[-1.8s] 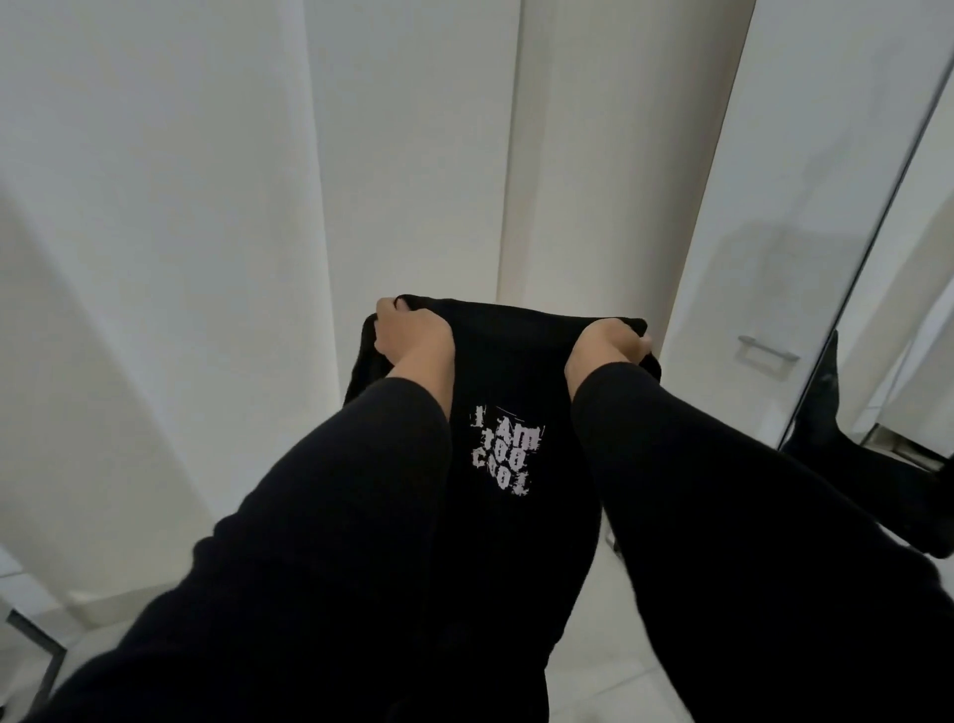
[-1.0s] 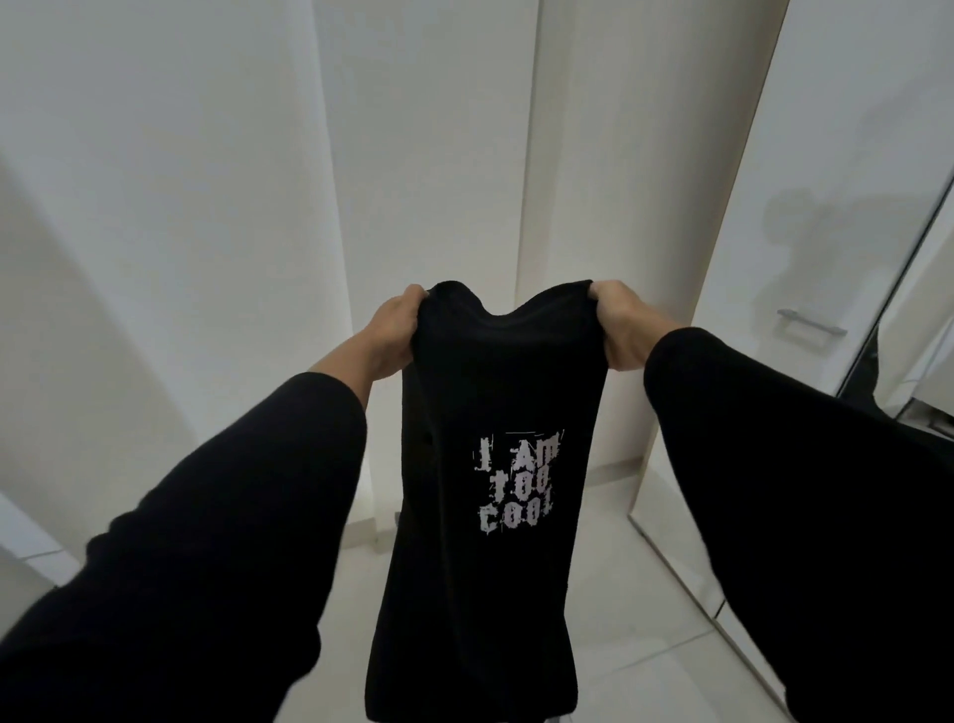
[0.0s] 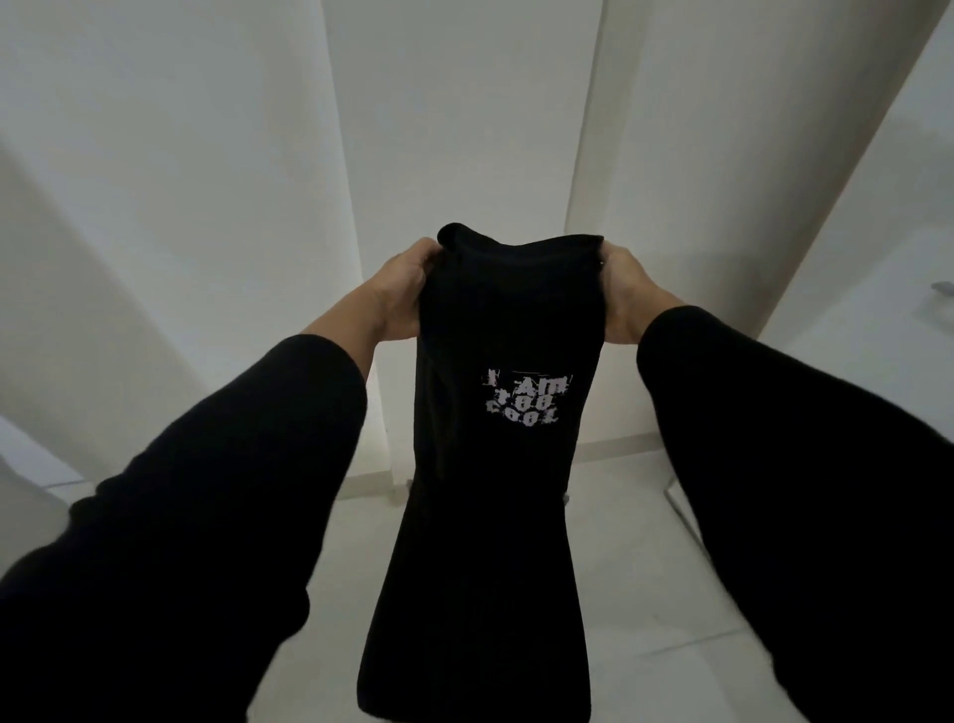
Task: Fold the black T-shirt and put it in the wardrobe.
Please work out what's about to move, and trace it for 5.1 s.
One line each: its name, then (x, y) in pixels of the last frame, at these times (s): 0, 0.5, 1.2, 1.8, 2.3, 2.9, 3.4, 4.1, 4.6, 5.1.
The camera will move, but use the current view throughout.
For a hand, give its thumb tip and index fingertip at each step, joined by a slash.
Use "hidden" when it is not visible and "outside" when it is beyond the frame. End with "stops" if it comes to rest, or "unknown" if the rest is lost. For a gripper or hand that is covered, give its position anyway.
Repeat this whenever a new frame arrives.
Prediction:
black T-shirt with white lettering: (522, 397) outside (484, 677) (487, 670) (487, 675) (491, 614) outside outside outside outside
left hand: (449, 253)/(471, 276) (450, 697)/outside (429, 562)/(438, 563) (411, 669)/(376, 696) (435, 713)/outside (421, 638)/(437, 615) (788, 590)/(816, 594) outside outside outside
right hand: (576, 245)/(545, 263) (527, 667)/(507, 690) (518, 566)/(529, 575) (507, 599)/(551, 598) (490, 606)/(500, 612) (596, 578)/(567, 576) outside unknown

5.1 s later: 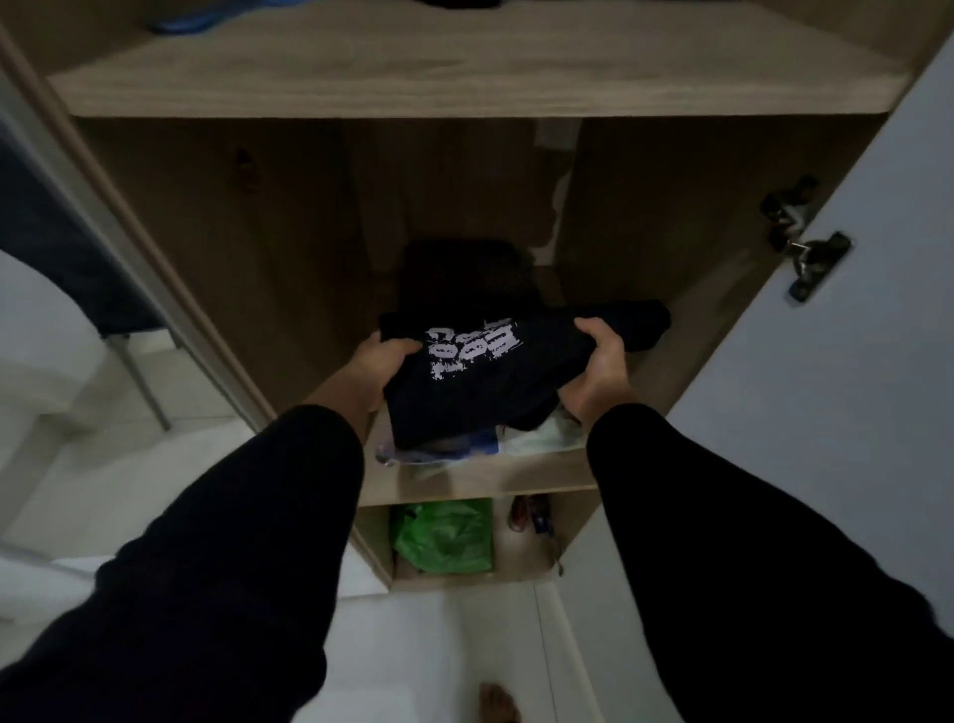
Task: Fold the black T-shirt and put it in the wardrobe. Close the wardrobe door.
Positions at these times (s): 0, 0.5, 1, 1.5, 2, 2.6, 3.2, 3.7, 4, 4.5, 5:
black T-shirt with white lettering: (484, 365) (489, 326) (482, 399) (477, 404) (474, 437) (474, 437) (474, 437) (474, 437) (474, 437) hidden hidden
white wardrobe door: (842, 402) (842, 402) (842, 402) (842, 402) (842, 402) (842, 402) outside outside outside (654, 86) (578, 14)
left hand: (421, 346)/(410, 336) (413, 317)/(406, 282) (404, 396)/(400, 377) (414, 432)/(402, 403) (410, 415)/(383, 377) unknown
right hand: (562, 321)/(548, 321) (570, 318)/(556, 311) (557, 423)/(559, 422) (537, 419)/(565, 394) (529, 415)/(564, 374) unknown

